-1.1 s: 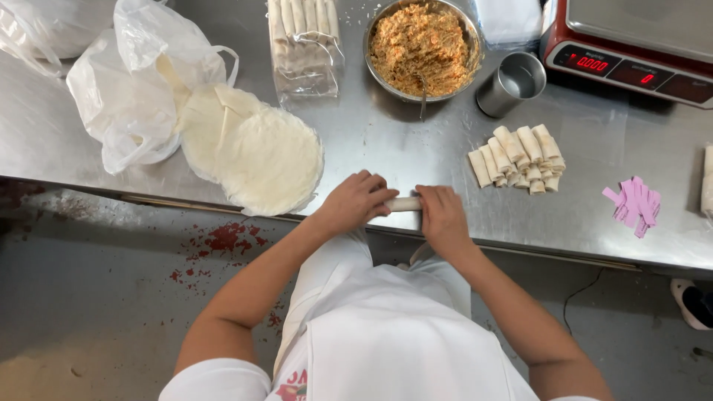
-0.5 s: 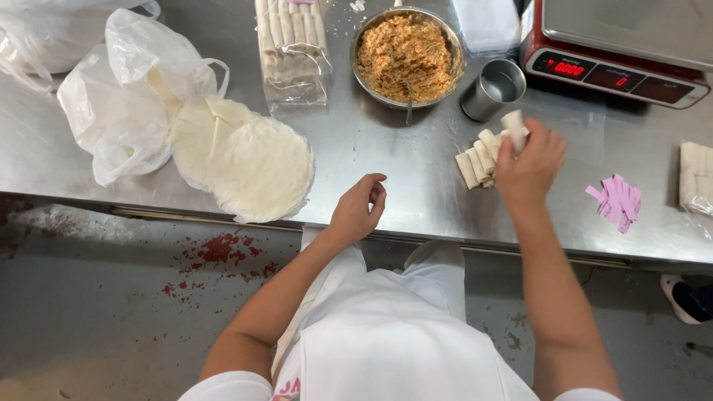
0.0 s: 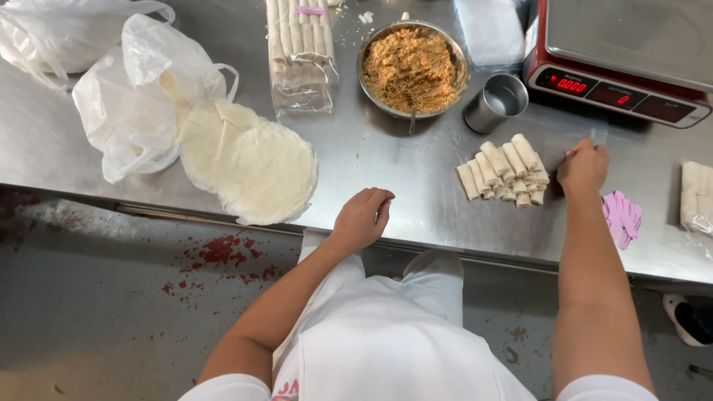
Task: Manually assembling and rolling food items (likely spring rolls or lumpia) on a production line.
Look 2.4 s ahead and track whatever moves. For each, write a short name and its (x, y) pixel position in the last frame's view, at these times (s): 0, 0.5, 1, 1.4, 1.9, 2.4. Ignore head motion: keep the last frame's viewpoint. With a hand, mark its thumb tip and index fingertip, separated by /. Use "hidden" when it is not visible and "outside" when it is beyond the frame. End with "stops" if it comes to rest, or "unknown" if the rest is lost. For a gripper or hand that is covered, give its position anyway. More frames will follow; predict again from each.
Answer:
empty clear plastic bag: (579, 138) (578, 135) (604, 128) (455, 234) (387, 223) (370, 198)
left hand: (386, 205)/(392, 198) (387, 204)/(393, 202) (389, 202)/(397, 192) (437, 216)/(456, 211) (376, 178)/(382, 162) (386, 246)/(387, 239)
right hand: (571, 153)/(573, 156) (555, 162)/(566, 160) (613, 156)/(606, 154) (483, 234)/(515, 198) (420, 232)/(421, 224) (423, 246)/(413, 244)

